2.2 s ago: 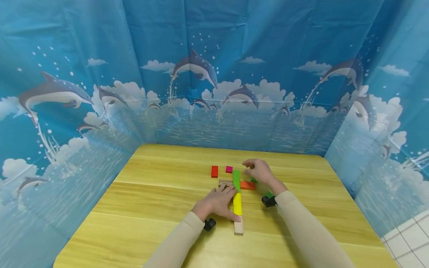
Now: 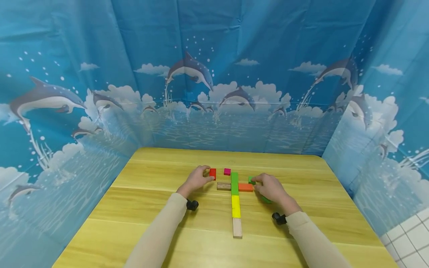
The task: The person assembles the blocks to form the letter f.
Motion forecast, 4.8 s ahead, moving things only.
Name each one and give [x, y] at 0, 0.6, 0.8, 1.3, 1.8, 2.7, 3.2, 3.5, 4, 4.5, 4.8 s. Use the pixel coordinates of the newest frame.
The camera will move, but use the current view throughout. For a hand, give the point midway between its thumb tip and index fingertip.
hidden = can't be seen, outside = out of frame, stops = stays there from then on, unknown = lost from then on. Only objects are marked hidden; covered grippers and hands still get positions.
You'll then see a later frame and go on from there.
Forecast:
red rectangular block: [213, 173] [213, 173] [213, 173] [214, 173] [216, 173] [226, 167] [232, 164] [236, 163] [238, 165] [238, 167] [239, 168]
left hand: [219, 172] [221, 173] [221, 173] [221, 174] [222, 172] [231, 166] [237, 163] [240, 164] [242, 164] [241, 169] [242, 169]
right hand: [259, 184] [254, 186] [253, 187] [252, 193] stops

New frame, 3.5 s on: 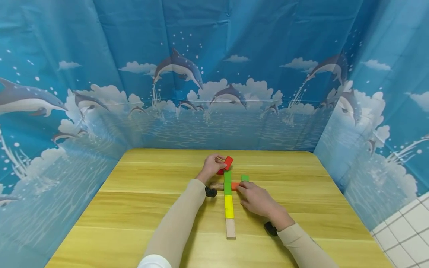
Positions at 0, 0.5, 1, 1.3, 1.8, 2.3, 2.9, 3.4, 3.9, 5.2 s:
left hand: [232, 163] [234, 163] [234, 168] [234, 168] [235, 168] [233, 167] [231, 169] [228, 182] [232, 198] unknown
right hand: [244, 195] [244, 195] [244, 196] [244, 196] [244, 196] [243, 197] [243, 193] [242, 179] [231, 170] [223, 172]

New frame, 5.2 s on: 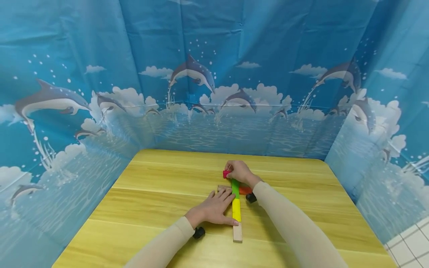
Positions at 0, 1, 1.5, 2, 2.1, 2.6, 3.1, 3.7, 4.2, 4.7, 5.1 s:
small magenta block: [226, 173] [243, 164] [251, 167] stops
right hand: [232, 174] [248, 163] [257, 164] [256, 166] [256, 166] [256, 166] [255, 165] [256, 163] [260, 165] [260, 176] [258, 180]

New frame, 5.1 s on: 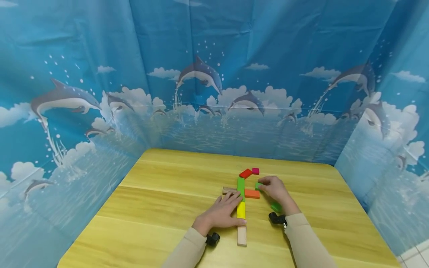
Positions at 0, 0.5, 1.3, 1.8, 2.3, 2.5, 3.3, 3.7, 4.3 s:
small green block: [258, 186] [259, 186] [258, 186] [262, 186] [263, 182] [265, 181] [265, 174] stops
right hand: [264, 183] [264, 185] [264, 186] [268, 184] [269, 181] [270, 180] [272, 174] stops

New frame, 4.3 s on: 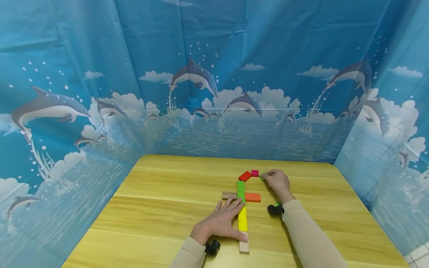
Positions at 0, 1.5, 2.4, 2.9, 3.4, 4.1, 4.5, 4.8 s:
small green block: [278, 205] [278, 205] [277, 208] [277, 208] [278, 208] [277, 207] [275, 201] [273, 195]
right hand: [270, 175] [277, 179] [283, 205] [282, 206] [282, 206] [283, 204] [281, 197] [279, 191]

